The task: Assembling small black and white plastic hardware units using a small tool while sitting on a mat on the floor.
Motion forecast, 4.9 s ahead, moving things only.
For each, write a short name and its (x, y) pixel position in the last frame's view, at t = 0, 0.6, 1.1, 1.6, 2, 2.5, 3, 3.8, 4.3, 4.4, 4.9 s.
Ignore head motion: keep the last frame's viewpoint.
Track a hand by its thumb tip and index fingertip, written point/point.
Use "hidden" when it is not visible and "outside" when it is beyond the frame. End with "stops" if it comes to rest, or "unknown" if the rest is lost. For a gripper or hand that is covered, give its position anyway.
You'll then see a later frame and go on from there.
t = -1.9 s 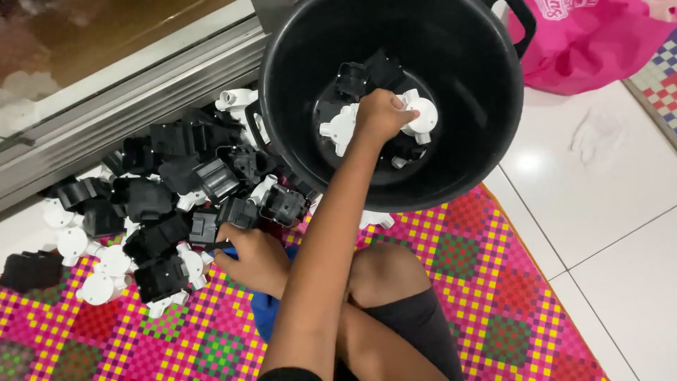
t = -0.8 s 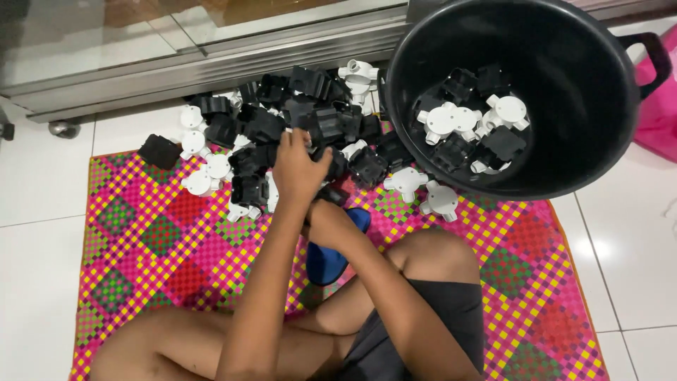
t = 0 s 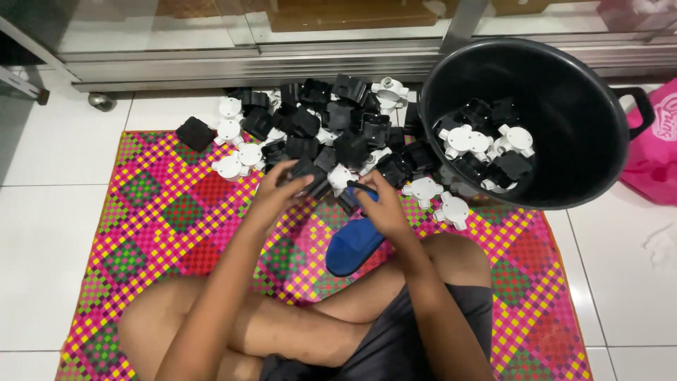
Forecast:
black square plastic box: (307, 177) (318, 197) (319, 196) (323, 194) (324, 194) (331, 197) (331, 197) (335, 193) (338, 195) (335, 195) (341, 201)
small thin dark hand tool: (362, 187) (353, 195) (357, 202) (366, 198) (365, 200) (366, 201) (366, 202) (370, 199) stops
left hand: (315, 182)/(301, 165) (316, 187)/(318, 179) (341, 203)/(330, 179) (341, 208)/(328, 175) (340, 206)/(329, 176) (345, 214)/(326, 182) (342, 204)/(331, 177) (338, 203)/(333, 181) (342, 207)/(337, 184) (341, 207)/(336, 183) (350, 215)/(344, 187)
right hand: (357, 194)/(357, 189) (346, 206)/(345, 197) (345, 208)/(344, 201) (352, 205)/(358, 196) (350, 205)/(356, 197) (352, 205)/(356, 199) (351, 206)/(355, 201) (354, 200)/(358, 194) (361, 200)/(363, 194) (358, 203)/(361, 196) (361, 197)/(363, 189)

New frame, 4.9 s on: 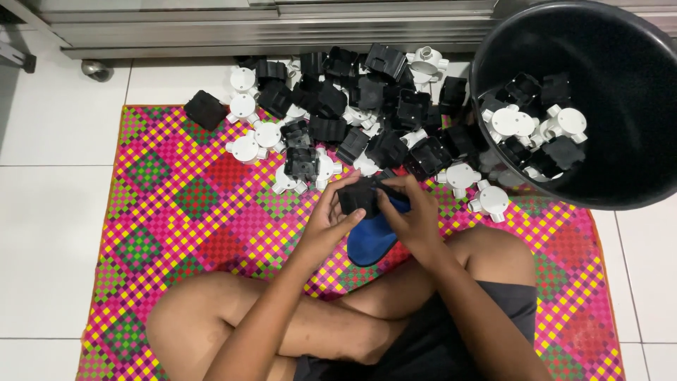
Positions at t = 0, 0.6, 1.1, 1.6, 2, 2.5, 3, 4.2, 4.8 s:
black square plastic box: (359, 198) (357, 197) (359, 199) (359, 199) (356, 198) (355, 196) (352, 195) (350, 189) (347, 187)
left hand: (367, 211)/(359, 179) (363, 208)/(355, 181) (364, 208)/(357, 185) (363, 209)/(357, 185) (359, 207)/(353, 181) (357, 207)/(351, 177) (356, 205)/(350, 176) (360, 209)/(347, 180) (359, 209)/(341, 180)

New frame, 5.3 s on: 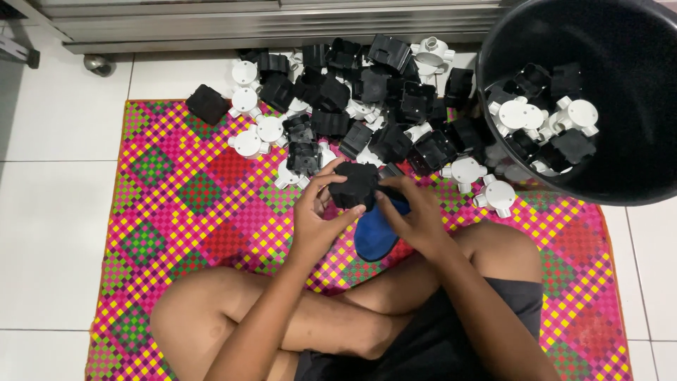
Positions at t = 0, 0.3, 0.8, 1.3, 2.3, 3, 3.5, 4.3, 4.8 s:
left hand: (365, 208)/(349, 182) (360, 207)/(337, 175) (369, 211)/(345, 168) (364, 211)/(339, 169) (369, 216)/(348, 173) stops
right hand: (383, 193)/(380, 183) (380, 197)/(380, 188) (378, 202)/(379, 193) (379, 203)/(379, 194) (375, 201)/(382, 198) (375, 203)/(376, 197) (376, 202)/(376, 194) (378, 202)/(377, 194) (376, 205)/(374, 199)

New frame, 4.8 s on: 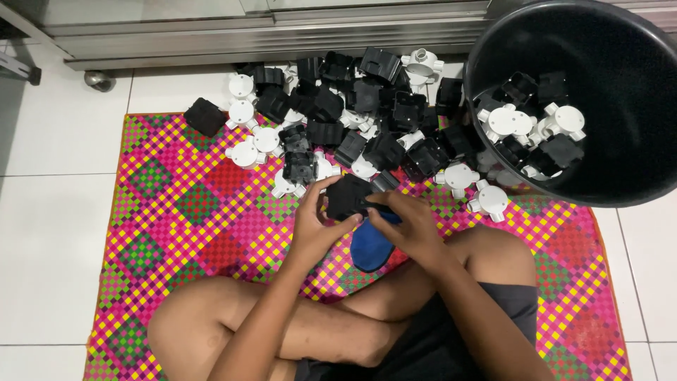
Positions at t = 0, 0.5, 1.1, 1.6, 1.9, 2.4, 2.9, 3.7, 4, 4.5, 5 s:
left hand: (359, 218)/(339, 178) (363, 221)/(343, 182) (358, 218)/(339, 179) (361, 220)/(343, 183) (363, 225)/(343, 187) (358, 220)/(326, 187) (359, 215)/(336, 177) (364, 221)/(343, 188) (362, 216)/(339, 184) stops

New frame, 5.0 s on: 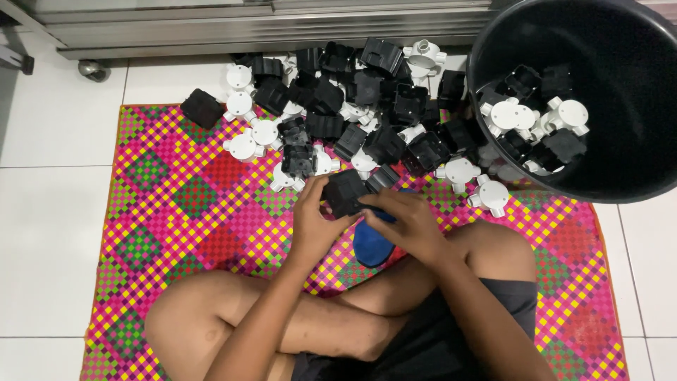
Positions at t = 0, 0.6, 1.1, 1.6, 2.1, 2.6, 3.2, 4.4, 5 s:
left hand: (362, 210)/(339, 178) (363, 207)/(336, 175) (355, 210)/(335, 176) (352, 211)/(326, 171) (357, 208)/(328, 167) (360, 210)/(328, 172) (356, 213)/(327, 173) (355, 213)/(331, 174) (348, 207)/(337, 177)

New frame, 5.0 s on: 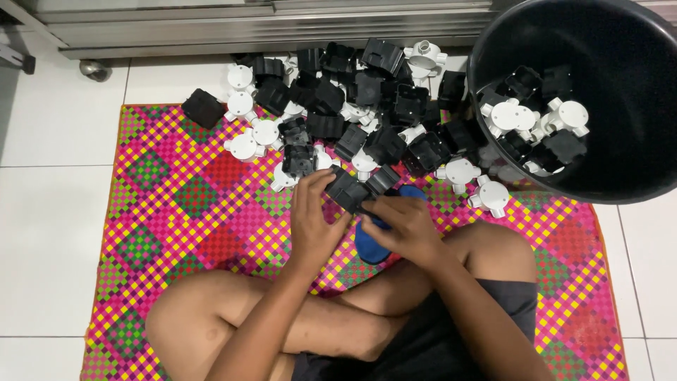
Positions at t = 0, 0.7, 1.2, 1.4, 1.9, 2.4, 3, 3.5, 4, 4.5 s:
black square plastic box: (347, 190) (356, 194) (360, 195) (359, 197) (361, 199) (359, 199) stops
small thin dark hand tool: (373, 215) (384, 202) (389, 194) (378, 203) (382, 198) (381, 202) (391, 191) stops
left hand: (349, 207)/(338, 176) (352, 206)/(354, 183) (354, 207)/(359, 182) (351, 211)/(360, 183) (351, 215)/(365, 181) (352, 215)/(363, 183) (348, 212)/(365, 183) (353, 206)/(373, 199) (354, 199)/(380, 205) (354, 198)/(376, 201)
right hand: (364, 211)/(364, 206) (373, 202)/(377, 198) (378, 197)/(380, 187) (373, 202)/(371, 199) (381, 200)/(373, 195) (375, 203)/(370, 195) (380, 197)/(378, 188) (384, 197)/(382, 190) (379, 200)/(388, 198) (385, 197)/(389, 196)

